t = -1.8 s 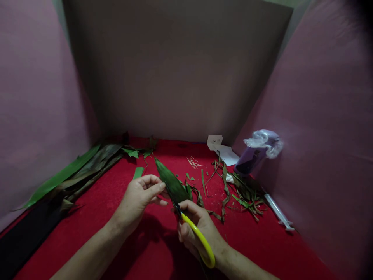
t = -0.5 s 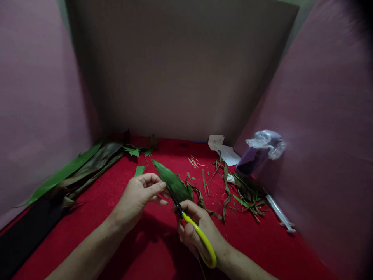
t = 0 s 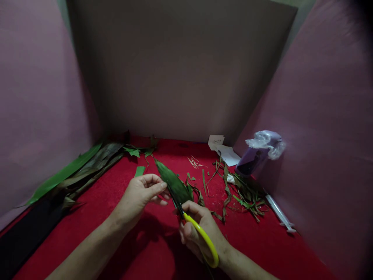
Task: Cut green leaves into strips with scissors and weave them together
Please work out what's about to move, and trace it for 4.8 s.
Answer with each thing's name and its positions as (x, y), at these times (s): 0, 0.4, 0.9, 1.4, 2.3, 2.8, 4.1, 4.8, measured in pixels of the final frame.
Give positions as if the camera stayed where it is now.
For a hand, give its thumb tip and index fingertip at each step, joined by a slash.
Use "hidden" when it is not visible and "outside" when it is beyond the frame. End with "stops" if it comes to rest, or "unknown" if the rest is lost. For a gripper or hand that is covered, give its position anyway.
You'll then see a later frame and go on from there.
right hand: (183, 227)/(180, 216) (183, 229)/(180, 216) (187, 226)/(180, 214) (187, 226)/(179, 215) (177, 229)/(181, 215) (175, 228)/(181, 213) (176, 230)/(181, 215) (172, 239)/(180, 219)

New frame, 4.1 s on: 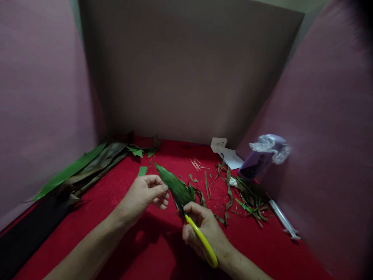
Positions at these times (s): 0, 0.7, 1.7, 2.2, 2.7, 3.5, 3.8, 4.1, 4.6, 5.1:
yellow-handled scissors: (192, 224) (190, 223) (192, 224) (192, 224) (192, 224) (191, 225) (191, 225) (193, 232) (197, 230) (202, 217)
long pointed green leaf: (177, 188) (175, 187) (178, 188) (177, 188) (178, 188) (178, 189) (176, 188) (178, 189) (183, 184) (186, 178)
left hand: (171, 186)/(166, 193) (169, 187)/(164, 192) (169, 183)/(164, 188) (171, 185)/(165, 190) (169, 184)/(165, 189) (169, 184)/(164, 189) (169, 184)/(163, 190) (169, 187)/(164, 193) (174, 184)/(168, 188) (177, 175)/(172, 179)
right hand: (179, 231)/(183, 216) (175, 240)/(183, 220) (176, 234)/(183, 218) (178, 239)/(184, 221) (176, 238)/(185, 221) (175, 240)/(183, 222) (177, 238)/(182, 219) (177, 253)/(183, 226) (178, 246)/(186, 215) (183, 226)/(189, 210)

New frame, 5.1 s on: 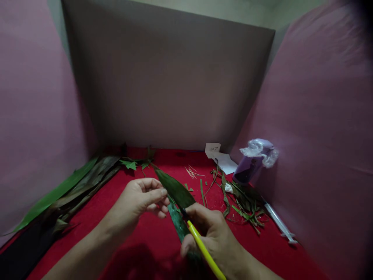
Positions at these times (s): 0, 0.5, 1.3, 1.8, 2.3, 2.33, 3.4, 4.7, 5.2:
yellow-handled scissors: (196, 235) (190, 217) (194, 219) (188, 238) (189, 238) (189, 238) (185, 240) (178, 228) (178, 227)
long pointed green leaf: (178, 194) (169, 190) (155, 204) (156, 223) (161, 225) (161, 226) (162, 219) (164, 221) (164, 221)
left hand: (169, 191)/(164, 196) (158, 187)/(162, 176) (153, 186)/(152, 184) (151, 184)/(147, 192) (155, 185)/(152, 197) (155, 185)/(152, 196) (155, 185)/(154, 193) (158, 193)/(157, 199) (159, 192)/(160, 198)
right hand: (176, 248)/(184, 227) (187, 216)/(177, 221) (206, 210)/(174, 228) (178, 263)/(179, 228) (176, 260)/(178, 234) (176, 259)/(178, 234) (166, 262)/(175, 232) (160, 239)/(173, 213) (160, 242)/(174, 215)

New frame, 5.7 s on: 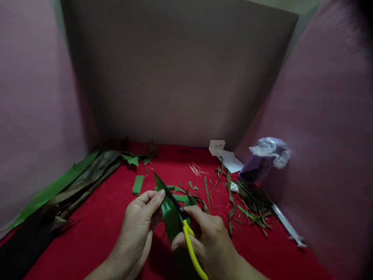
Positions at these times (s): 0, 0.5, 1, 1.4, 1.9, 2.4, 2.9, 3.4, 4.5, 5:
left hand: (166, 193)/(165, 200) (164, 191)/(166, 197) (166, 192)/(161, 198) (169, 195)/(166, 199) (169, 195)/(168, 199) (170, 196)/(169, 200) (167, 192)/(164, 193) (170, 194)/(165, 199) (171, 197)/(168, 202) (172, 197)/(168, 204)
right hand: (170, 242)/(181, 216) (173, 238)/(181, 216) (171, 246)/(182, 217) (170, 265)/(182, 221) (170, 262)/(181, 219) (169, 249)/(182, 218) (174, 244)/(183, 219) (171, 253)/(183, 219) (173, 257)/(184, 225) (174, 248)/(184, 226)

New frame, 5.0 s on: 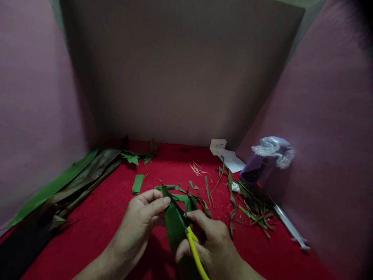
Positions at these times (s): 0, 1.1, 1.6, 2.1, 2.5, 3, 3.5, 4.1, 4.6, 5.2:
yellow-handled scissors: (191, 235) (197, 222) (200, 212) (199, 212) (202, 208) (202, 207) (207, 206) (229, 189) (224, 190) (223, 190)
long pointed green leaf: (175, 229) (172, 237) (146, 218) (171, 231) stops
thin leaf midrib strip: hidden hidden hidden hidden hidden hidden (180, 194) (205, 228) (205, 241) (198, 232)
left hand: (172, 197)/(167, 204) (166, 194)/(158, 199) (134, 168)/(130, 169) (180, 207)/(181, 211) (184, 200)/(177, 207) (184, 203)/(181, 210) (181, 190)/(179, 193) (195, 202)/(195, 206) (198, 196)/(196, 200) (199, 190)/(200, 194)
right hand: (174, 250)/(184, 227) (188, 227)/(191, 212) (193, 211)/(195, 200) (195, 210)/(193, 198) (195, 205)/(196, 196) (196, 205)/(197, 195) (199, 204)/(200, 192) (222, 181)/(224, 176) (217, 184)/(218, 178) (216, 185)/(218, 179)

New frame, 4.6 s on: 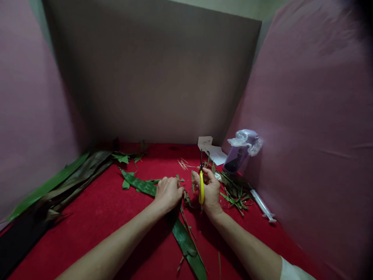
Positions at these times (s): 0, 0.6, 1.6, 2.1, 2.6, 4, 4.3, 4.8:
yellow-handled scissors: (202, 178) (201, 178) (191, 187) (192, 185) (188, 189) (193, 183) (199, 178) (199, 179)
thin leaf midrib strip: (186, 223) (181, 216) (162, 200) (150, 210) (145, 206) (149, 213) (149, 213) (150, 205)
left hand: (181, 186)/(180, 190) (183, 181)/(183, 184) (155, 170)/(153, 175) (147, 170)/(144, 175) (141, 169)/(139, 172) (149, 171)/(145, 176) (150, 171)/(146, 176) (154, 172)/(151, 177)
right hand: (195, 173)/(198, 169) (193, 174)/(197, 170) (181, 185)/(185, 178) (187, 184)/(189, 177) (184, 189)/(186, 182) (184, 182)/(190, 177) (192, 175)/(197, 170) (191, 176)/(197, 171)

